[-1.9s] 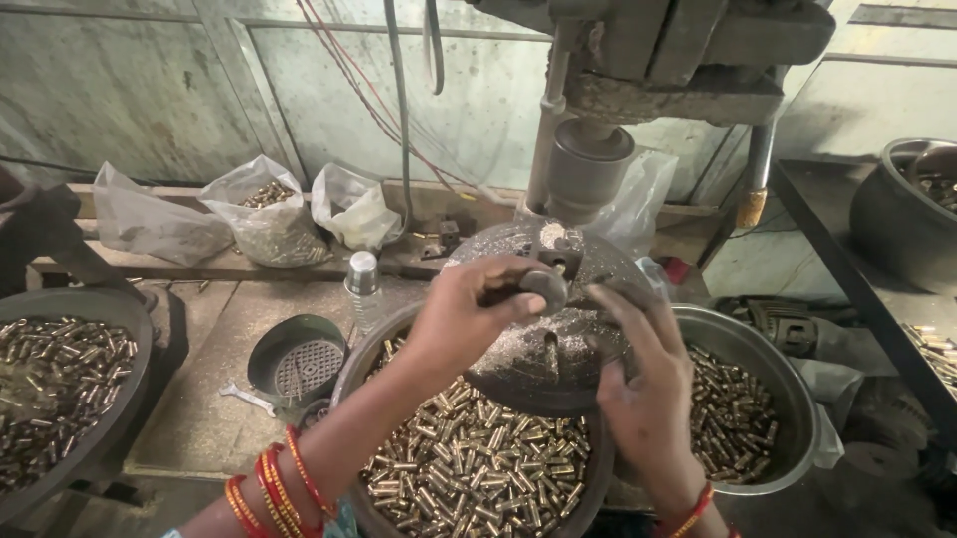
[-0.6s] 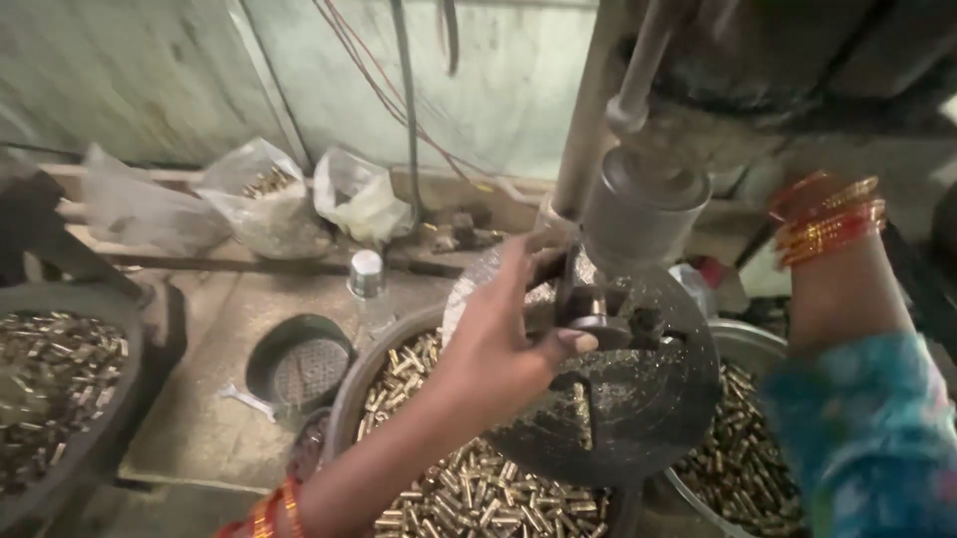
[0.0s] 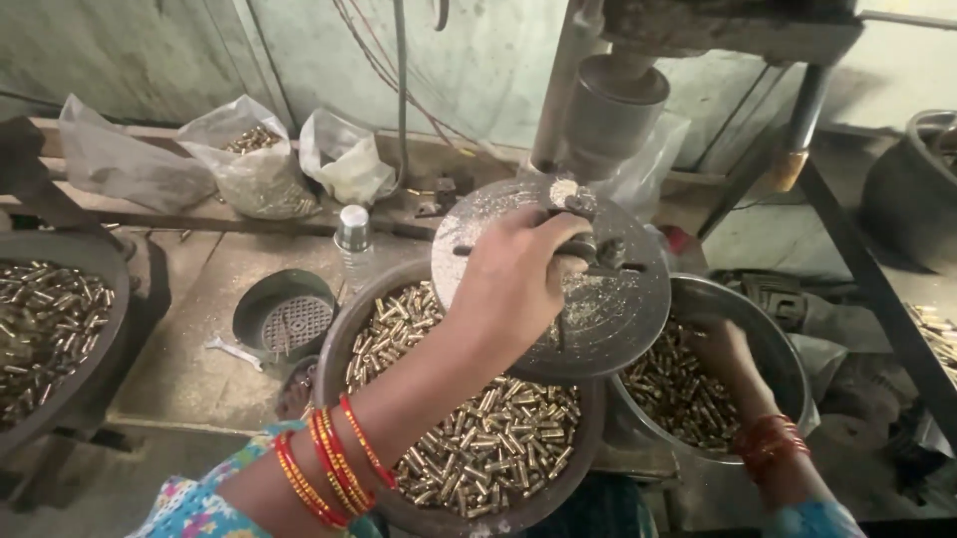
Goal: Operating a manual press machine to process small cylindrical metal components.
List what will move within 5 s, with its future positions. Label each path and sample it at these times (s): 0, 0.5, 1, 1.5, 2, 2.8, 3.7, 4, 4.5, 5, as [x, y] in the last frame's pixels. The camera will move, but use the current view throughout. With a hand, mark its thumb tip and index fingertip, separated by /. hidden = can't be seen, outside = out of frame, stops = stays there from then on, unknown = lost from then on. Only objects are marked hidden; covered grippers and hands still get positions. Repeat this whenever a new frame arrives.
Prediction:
round dark metal holder jig: [576, 251] [578, 255] [535, 268] [527, 260] [588, 289] [550, 253] [569, 257] [566, 258] [571, 255] [568, 284]
small brass cylinder: hidden hidden hidden hidden [644, 302] [564, 228] [570, 235] [569, 238] hidden hidden
left hand: [559, 262]/[584, 228] [589, 266]/[587, 241] [546, 286]/[554, 266] [543, 278]/[546, 244] [584, 305]/[599, 264] [557, 272]/[570, 238] [564, 261]/[551, 164] [556, 265]/[546, 180] [551, 266]/[578, 233] [573, 279]/[587, 267]
right hand: [678, 334]/[682, 315] [660, 354]/[662, 335] [655, 373]/[658, 359] [678, 358]/[679, 350] [671, 313]/[669, 298] [608, 308]/[603, 271] [762, 92]/[783, 53] [771, 78]/[791, 60] [666, 295]/[651, 292] [637, 350]/[639, 341]

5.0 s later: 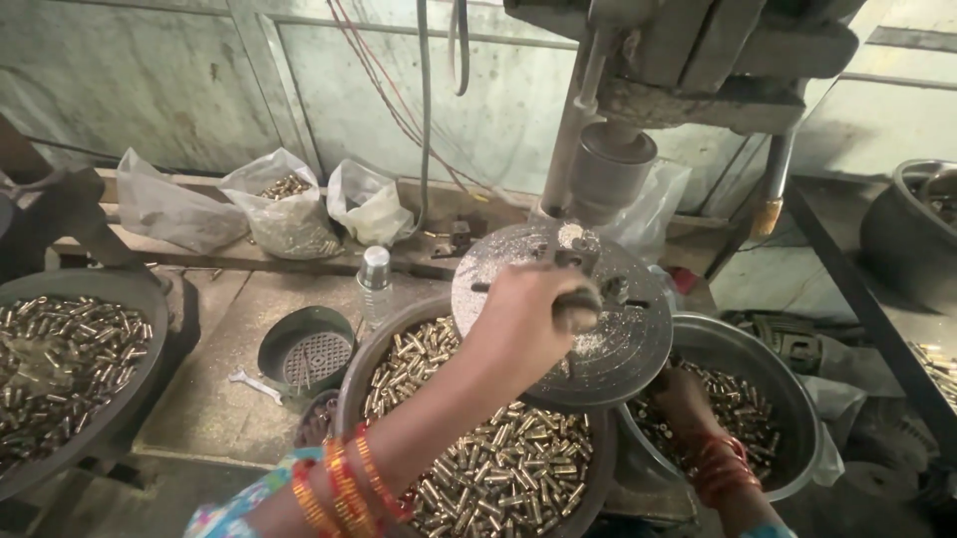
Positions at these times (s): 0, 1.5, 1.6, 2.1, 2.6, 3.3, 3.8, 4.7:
round dark metal holder jig: [576, 309] [558, 280] [568, 289] [573, 283] [571, 283] [570, 289] [567, 300] [565, 309]
left hand: [579, 305]/[592, 295] [561, 296]/[566, 270] [563, 298]/[571, 266] [563, 285]/[542, 208] [563, 290]/[554, 214] [565, 296]/[581, 269] [572, 309]/[581, 295] [566, 314]/[585, 291]
right hand: [648, 383]/[650, 374] [609, 308]/[616, 273] [612, 309]/[616, 279] [649, 290]/[673, 264] [747, 115]/[742, 100] [666, 348]/[659, 328] [641, 381]/[632, 382] [607, 315]/[606, 293]

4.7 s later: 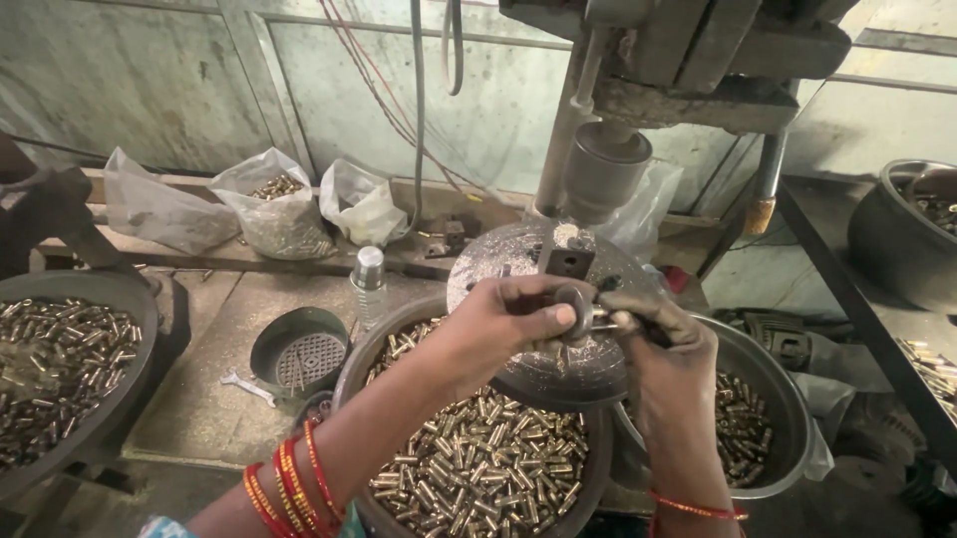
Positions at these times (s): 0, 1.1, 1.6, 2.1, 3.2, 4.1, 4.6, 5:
round dark metal holder jig: [571, 311] [572, 285] [582, 291] [583, 290] [547, 328] [561, 305] [563, 310] [563, 292]
small brass cylinder: [603, 314] [574, 267] [581, 271] hidden hidden hidden hidden hidden
small brass cylinder: hidden hidden hidden hidden hidden hidden [593, 309] [568, 269]
left hand: [572, 316]/[590, 293] [562, 289]/[554, 213] [578, 291]/[556, 217] [577, 299]/[587, 271] [549, 334]/[557, 325] [561, 311]/[575, 292] [560, 308]/[565, 301] [560, 302]/[563, 273]
right hand: [611, 316]/[610, 294] [749, 133]/[747, 119] [741, 140]/[734, 129] [655, 373]/[650, 358] [636, 358]/[638, 346] [657, 322]/[659, 299] [603, 317]/[599, 288] [618, 311]/[611, 284]

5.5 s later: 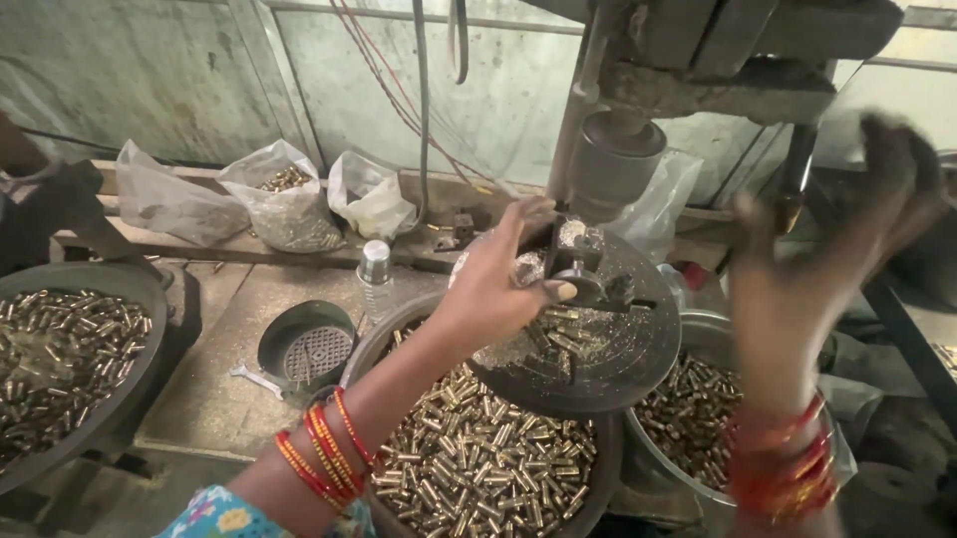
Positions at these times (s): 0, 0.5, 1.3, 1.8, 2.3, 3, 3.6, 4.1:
round dark metal holder jig: [577, 288] [579, 289] [592, 295] [565, 309] [579, 310] [567, 299] [579, 287] [584, 286]
small brass cylinder: hidden hidden hidden hidden [631, 312] [578, 271] [581, 266] [585, 266]
left hand: [562, 288]/[551, 201] [570, 288]/[561, 214] [578, 306]/[600, 276] [576, 322]/[587, 303] [576, 325]/[591, 292] [561, 307]/[576, 277] [566, 289]/[558, 196] [567, 289]/[564, 200]
right hand: [730, 207]/[841, 153] [755, 103]/[766, 84] [630, 358]/[629, 346] [668, 370]/[663, 366] [663, 314]/[657, 304] [622, 309]/[625, 284] [773, 184]/[853, 118] unknown

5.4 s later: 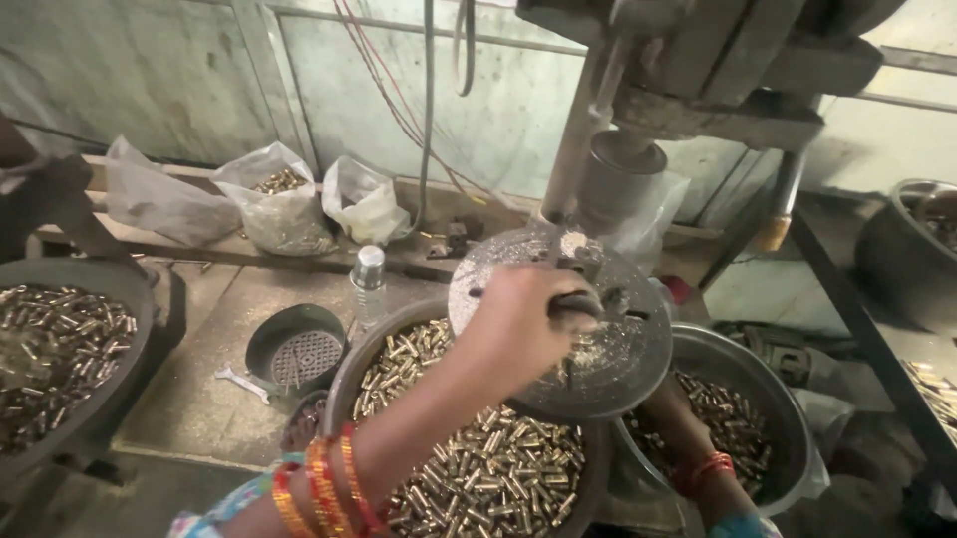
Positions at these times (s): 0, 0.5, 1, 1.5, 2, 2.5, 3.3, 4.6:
round dark metal holder jig: [576, 309] [525, 306] [573, 319] [561, 324] [567, 301] [577, 296] [577, 284] [533, 300]
small brass cylinder: hidden hidden [610, 315] [588, 325] [577, 275] [579, 275] [578, 266] hidden
left hand: [580, 317]/[594, 307] [535, 324]/[540, 294] [576, 332]/[582, 314] [560, 328]/[565, 325] [561, 314]/[571, 283] [558, 294]/[548, 223] [550, 284]/[554, 216] [539, 317]/[552, 295]
right hand: [622, 367]/[623, 356] [675, 359]/[672, 351] [636, 318]/[637, 299] [603, 327]/[603, 312] [621, 319]/[621, 294] [641, 314]/[644, 288] [743, 122]/[757, 104] [712, 330]/[704, 327]

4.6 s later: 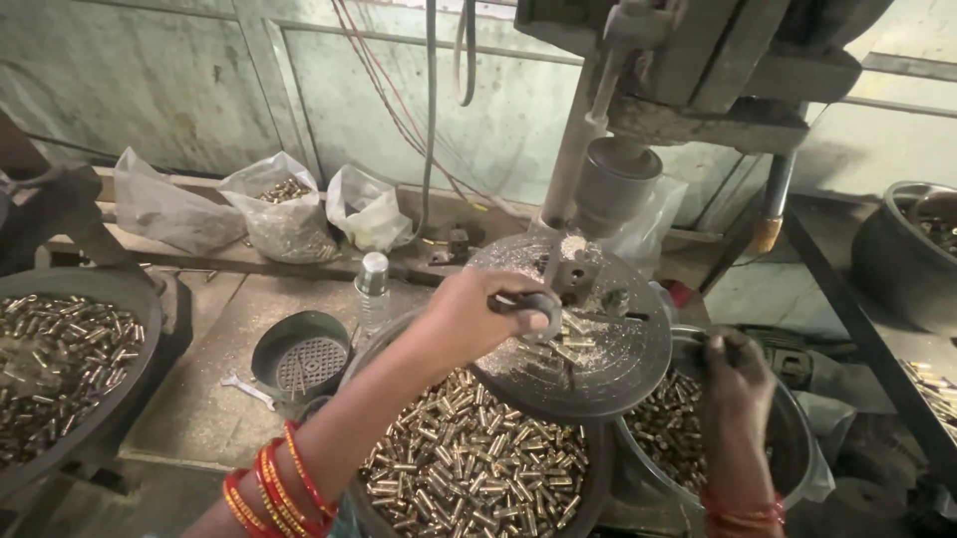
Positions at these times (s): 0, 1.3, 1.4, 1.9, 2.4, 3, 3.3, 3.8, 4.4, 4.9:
round dark metal holder jig: [537, 312] [560, 307] [569, 300] [578, 297] [580, 293] [579, 295] [579, 300] [540, 319] [570, 308] [563, 296]
small brass cylinder: hidden hidden hidden hidden hidden hidden hidden hidden [604, 308] [573, 272]
left hand: [543, 329]/[556, 307] [550, 315]/[567, 288] [560, 312]/[576, 287] [566, 301]/[555, 214] [566, 296]/[560, 225] [563, 305]/[587, 273] [577, 309]/[589, 283] [548, 338]/[560, 322] [566, 312]/[587, 291] [559, 308]/[569, 277]
right hand: [714, 338]/[707, 335] [631, 330]/[619, 305] [632, 329]/[620, 305] [736, 244]/[828, 211] [740, 145]/[749, 138] [662, 345]/[656, 331] [628, 379]/[627, 372] [680, 366]/[683, 358] [617, 315]/[611, 298] [625, 310]/[628, 283]

